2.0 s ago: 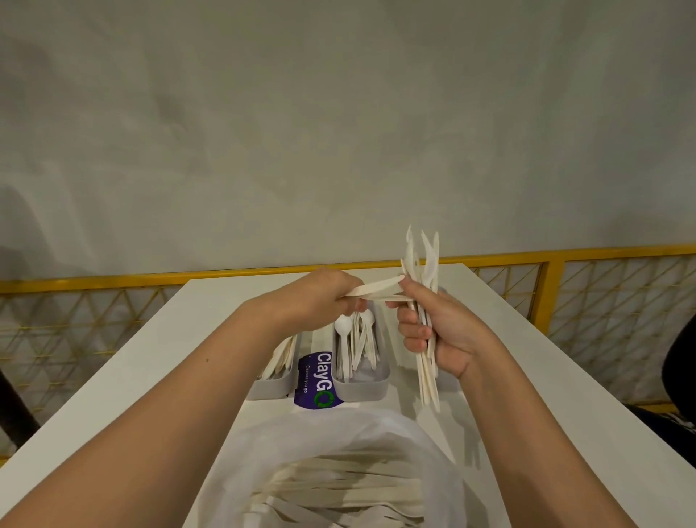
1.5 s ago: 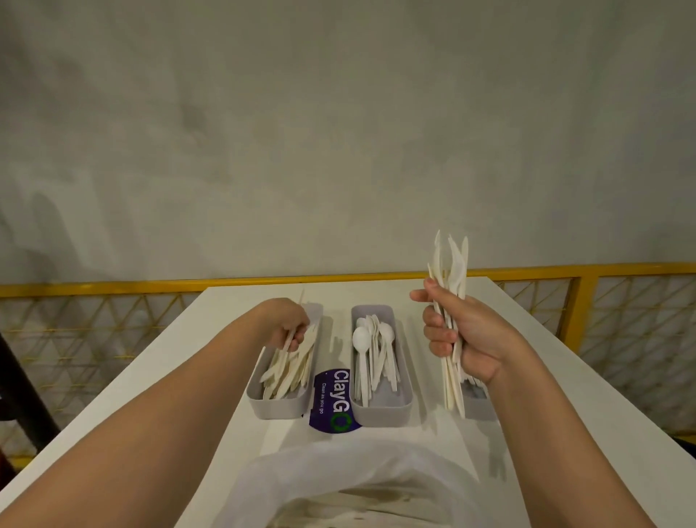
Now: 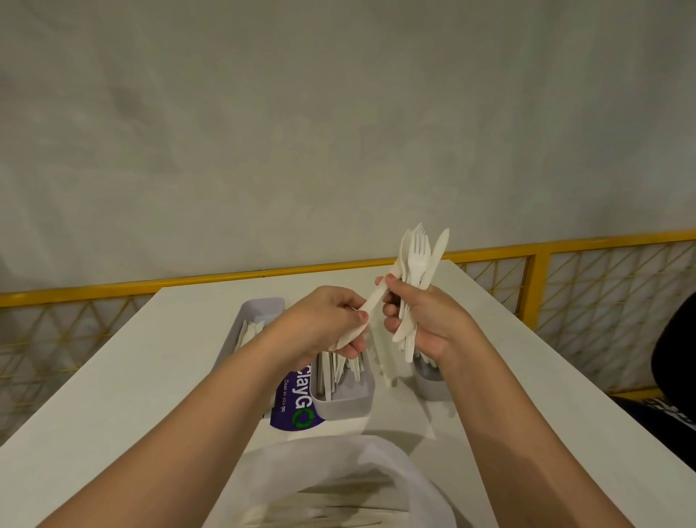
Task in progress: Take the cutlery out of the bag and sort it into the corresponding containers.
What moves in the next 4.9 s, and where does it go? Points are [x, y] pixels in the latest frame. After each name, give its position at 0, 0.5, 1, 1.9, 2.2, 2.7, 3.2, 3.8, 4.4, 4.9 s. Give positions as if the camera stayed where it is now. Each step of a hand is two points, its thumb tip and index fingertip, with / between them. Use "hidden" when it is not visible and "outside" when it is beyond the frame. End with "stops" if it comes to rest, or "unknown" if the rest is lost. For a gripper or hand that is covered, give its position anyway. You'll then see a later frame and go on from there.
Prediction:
bunch of mixed plastic cutlery: [414, 288] [407, 288] [412, 283] [408, 296] [402, 277] [388, 283] [392, 286] [385, 294] [382, 305] [381, 307]
bunch of cream plastic knives: [365, 310] [364, 301] [337, 287] [302, 287] [275, 286] [329, 301] [347, 307] [337, 326] [334, 327] [244, 355]
left hand: [363, 312]/[374, 311] [358, 296]/[364, 306] [342, 292]/[354, 302] [326, 285]/[322, 289] [296, 285]/[290, 289] [334, 289]/[354, 301] [350, 297]/[371, 315] [324, 303]/[350, 300] [343, 323]/[357, 305] [246, 337]/[232, 320]
right hand: [381, 279]/[374, 284] [369, 285]/[371, 289] [373, 281]/[375, 285] [379, 286]/[386, 289] [387, 278]/[389, 276] [360, 286]/[360, 295] [361, 284]/[360, 298] [348, 296]/[347, 302] [346, 303]/[347, 308] [345, 309]/[348, 313]

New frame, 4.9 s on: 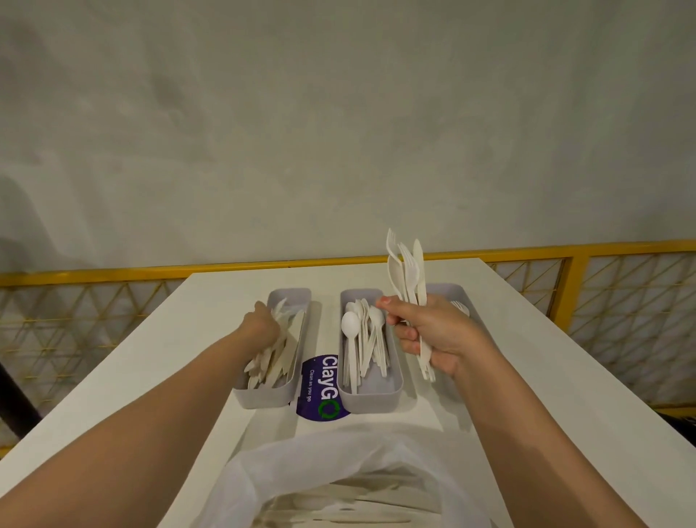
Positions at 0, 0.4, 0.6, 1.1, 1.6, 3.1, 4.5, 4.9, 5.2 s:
bunch of mixed plastic cutlery: [414, 303] [408, 306] [408, 305] [413, 305] [417, 303] [400, 275] [553, 263] [541, 265] [513, 272]
bunch of cream plastic knives: [272, 343] [275, 357] hidden hidden hidden hidden hidden hidden hidden
white plastic forks: hidden hidden hidden [392, 259] [336, 251] [372, 271] [469, 323] [477, 335] [477, 335]
left hand: [274, 325]/[260, 307] [301, 313]/[286, 303] [363, 255]/[367, 274] [402, 253]/[401, 252] [322, 208]/[329, 209] [356, 253]/[375, 251] [463, 317]/[446, 312] [473, 302]/[464, 310] [491, 201]/[504, 240]
right hand: [377, 303]/[380, 307] [373, 306]/[376, 313] [374, 300]/[371, 307] [374, 294]/[379, 310] [390, 276]/[381, 295] [390, 276]/[388, 275] [525, 245]/[522, 253] [515, 242]/[500, 252] [483, 255]/[462, 262]

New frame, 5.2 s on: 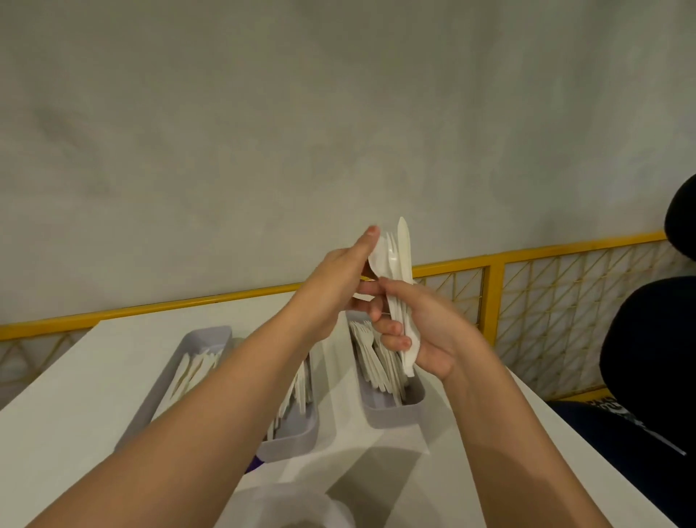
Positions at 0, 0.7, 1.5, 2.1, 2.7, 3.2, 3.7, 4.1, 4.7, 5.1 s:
bunch of mixed plastic cutlery: [400, 296] [377, 308] [365, 315] [428, 294] [429, 299] [398, 307] [314, 342] [170, 395] hidden hidden
white plastic spoon: [386, 278] [271, 354] hidden hidden hidden hidden hidden hidden hidden hidden
white plastic fork: hidden [372, 297] [357, 300] [381, 278] [380, 347] [380, 368] hidden hidden hidden hidden
left hand: [374, 229]/[394, 265] [269, 328]/[271, 321] [340, 252]/[360, 280] [381, 270]/[390, 276] [380, 334]/[367, 335] [381, 291]/[398, 260] [268, 329]/[274, 329] [161, 375]/[160, 370] [210, 397]/[212, 411] outside
right hand: [373, 282]/[353, 291] [342, 304]/[325, 311] [334, 307]/[317, 320] [400, 293]/[384, 305] [407, 294]/[397, 305] [389, 319]/[383, 334] [342, 353]/[335, 359] [301, 392]/[291, 374] [228, 493]/[221, 497] outside

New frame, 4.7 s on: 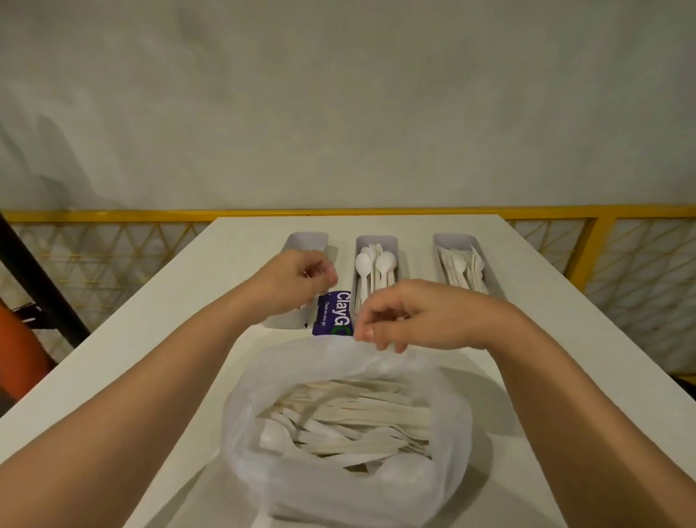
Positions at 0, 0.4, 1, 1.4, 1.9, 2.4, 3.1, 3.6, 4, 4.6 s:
white plastic bag: [347, 430] [347, 430] [345, 442] [350, 433] [360, 392] stops
bunch of plastic knives and spoons: hidden hidden [340, 402] [342, 375] [362, 315] [395, 254] [414, 230] [435, 245] [444, 254] [439, 261]
two cream plastic knives: hidden hidden hidden hidden hidden hidden [380, 183] [354, 159] [296, 231] [294, 279]
left hand: [334, 271]/[336, 281] [329, 406]/[337, 375] [310, 426]/[334, 336] [309, 406]/[321, 321] [269, 411]/[309, 334] [368, 292]/[367, 276] [379, 165]/[391, 175] [349, 129]/[355, 130] [296, 209]/[306, 206] [314, 248]/[309, 246]
right hand: [359, 331]/[350, 335] [333, 439]/[337, 386] [357, 425]/[349, 396] [350, 396]/[342, 381] [369, 349]/[357, 335] [371, 239]/[374, 243] [398, 237]/[405, 230] [416, 236]/[421, 235] [418, 242]/[422, 243] [416, 248]/[418, 252]

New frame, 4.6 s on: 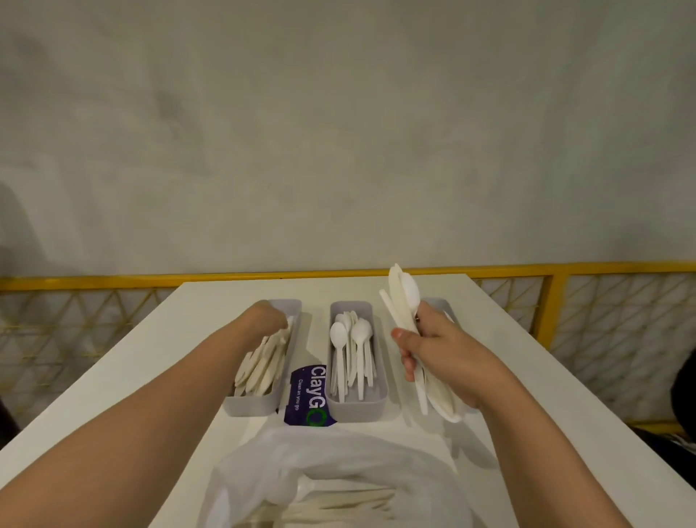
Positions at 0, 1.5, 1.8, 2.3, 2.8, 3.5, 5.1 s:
bunch of plastic knives and spoons: [415, 340] [415, 311] [418, 316] [407, 319] [409, 311] [428, 300] [417, 296]
cream plastic knife: hidden [249, 339] [256, 362] hidden hidden hidden hidden
white plastic spoons: hidden [415, 322] [417, 325] [408, 334] [387, 297] [380, 306] [345, 340]
left hand: [286, 322]/[281, 319] [267, 319]/[266, 316] [266, 325]/[267, 310] [395, 265]/[397, 285] [352, 257]/[348, 252] [380, 299]/[390, 313] [343, 341]/[338, 335]
right hand: [392, 327]/[393, 330] [395, 290]/[393, 288] [399, 289]/[395, 289] [386, 294]/[377, 289] [394, 290]/[381, 296] [423, 284]/[407, 285] [411, 283]/[398, 273]

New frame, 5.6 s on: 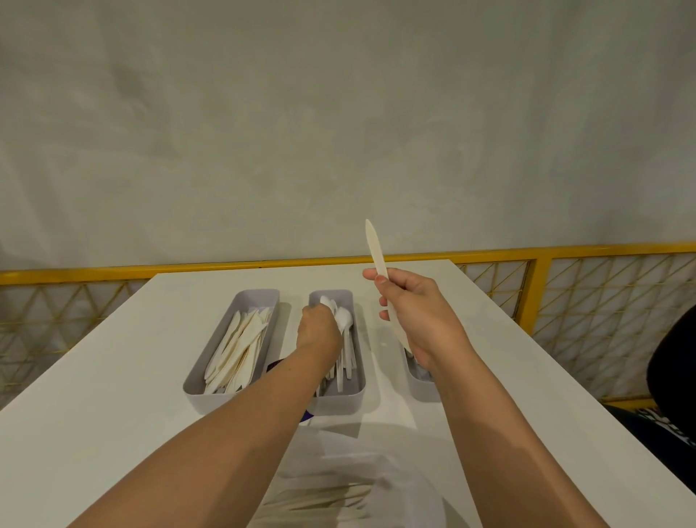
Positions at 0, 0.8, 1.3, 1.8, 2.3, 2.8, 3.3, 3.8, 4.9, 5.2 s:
white plastic bag: [346, 482] [346, 482] [346, 482] [346, 482] [346, 482] outside [313, 521] [323, 501] stops
bunch of plastic knives and spoons: [386, 285] [371, 288] [282, 319] [239, 347] hidden hidden hidden hidden hidden hidden
handful of plastic knives and spoons: hidden hidden hidden hidden hidden [280, 514] [275, 484] [290, 392] [342, 306] [360, 311]
white plastic spoon: hidden hidden hidden hidden hidden hidden hidden hidden [323, 333] [344, 343]
left hand: [327, 326]/[318, 315] [342, 318]/[337, 310] [277, 303]/[284, 309] [232, 333]/[232, 321] [280, 411]/[281, 416] [226, 526]/[266, 422] [192, 523]/[245, 428] [256, 460]/[273, 415] [315, 285]/[342, 296] [348, 288]/[382, 300]
right hand: [379, 271]/[365, 264] [364, 279]/[348, 271] [295, 333]/[267, 305] [275, 388]/[255, 375] outside/[281, 468] outside/[288, 504] [306, 512]/[308, 517] [290, 415]/[282, 423] [342, 307]/[326, 340] [360, 302]/[342, 341]

